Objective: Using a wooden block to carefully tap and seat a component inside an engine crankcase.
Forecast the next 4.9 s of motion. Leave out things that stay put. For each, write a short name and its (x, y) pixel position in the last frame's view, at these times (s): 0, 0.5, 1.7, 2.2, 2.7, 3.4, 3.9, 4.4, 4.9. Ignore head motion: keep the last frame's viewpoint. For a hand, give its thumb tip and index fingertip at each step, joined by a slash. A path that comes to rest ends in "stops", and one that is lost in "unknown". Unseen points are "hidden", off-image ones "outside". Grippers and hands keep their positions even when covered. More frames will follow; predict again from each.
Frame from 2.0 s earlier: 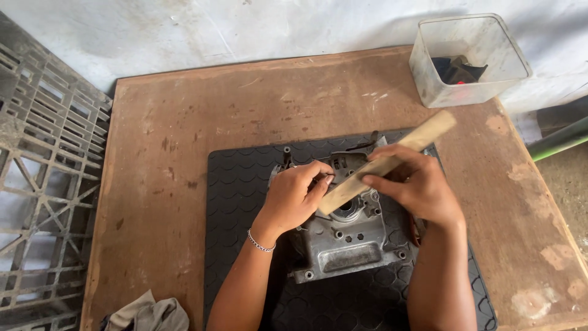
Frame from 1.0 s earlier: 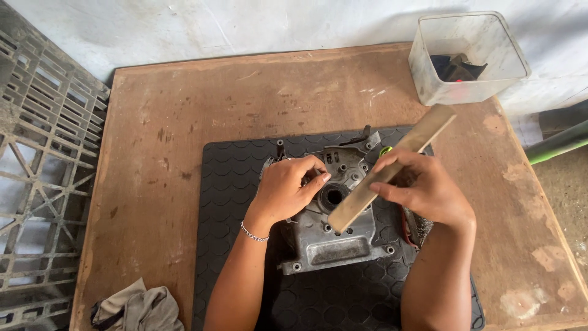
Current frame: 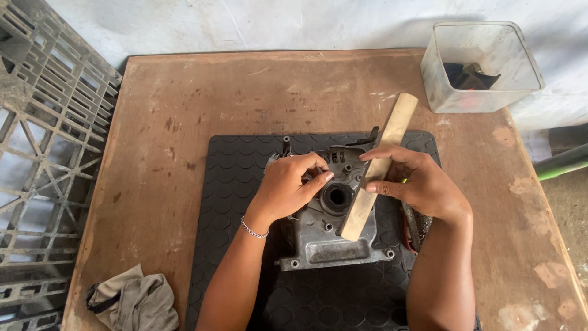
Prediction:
long wooden block: (379, 166) (373, 172) (408, 139) (409, 137) (400, 140) (413, 133) (400, 141) (397, 151) (388, 154)
left hand: (326, 174)/(327, 172) (322, 183)/(323, 179) (314, 174)/(324, 161) (315, 174)/(324, 158) (319, 176)/(326, 155) (318, 175)/(323, 151) (320, 179)/(323, 149) (329, 181)/(327, 163) (321, 175)/(321, 181)
right hand: (368, 189)/(363, 156) (364, 197)/(358, 169) (366, 160)/(385, 133) (371, 152)/(394, 126) (363, 152)/(384, 128) (379, 143)/(400, 120) (373, 151)/(387, 130) (370, 163)/(382, 143) (372, 173)/(373, 152)

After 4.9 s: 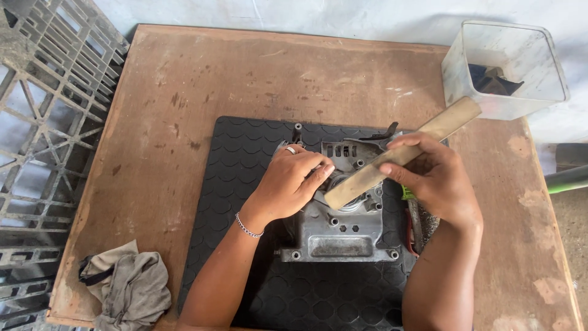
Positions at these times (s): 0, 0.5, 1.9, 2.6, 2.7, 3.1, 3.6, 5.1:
long wooden block: (403, 153) (422, 146) (394, 151) (395, 157) (402, 162) (388, 155) (395, 152) (389, 166)
right hand: (384, 170)/(388, 148) (398, 162)/(406, 141) (377, 169)/(380, 135) (378, 173)/(382, 151) (385, 178)/(387, 156) (371, 170)/(376, 149) (373, 168)/(380, 145) (373, 186)/(377, 166)

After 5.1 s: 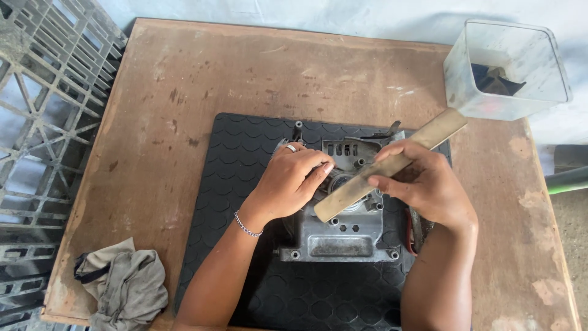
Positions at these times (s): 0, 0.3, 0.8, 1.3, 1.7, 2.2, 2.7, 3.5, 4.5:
long wooden block: (390, 165) (388, 163) (397, 156) (386, 165) (386, 168) (396, 157) (383, 166) (376, 165) (393, 161)
right hand: (374, 185)/(378, 165) (368, 179)/(370, 160) (376, 175)/(381, 156) (369, 181)/(370, 161) (372, 187)/(372, 166) (374, 173)/(380, 152) (367, 183)/(368, 164) (358, 180)/(360, 159) (376, 176)/(379, 152)

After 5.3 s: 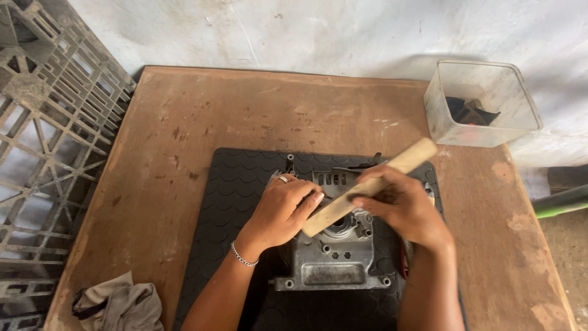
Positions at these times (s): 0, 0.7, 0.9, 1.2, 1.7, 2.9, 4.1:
long wooden block: (369, 188) (372, 187) (355, 193) (358, 195) (357, 192) (369, 187) (367, 191)

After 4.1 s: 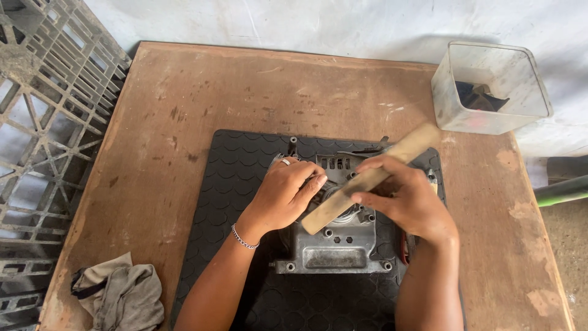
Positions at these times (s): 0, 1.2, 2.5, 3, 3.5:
long wooden block: (371, 178) (358, 177) (373, 171) (373, 170) (366, 172)

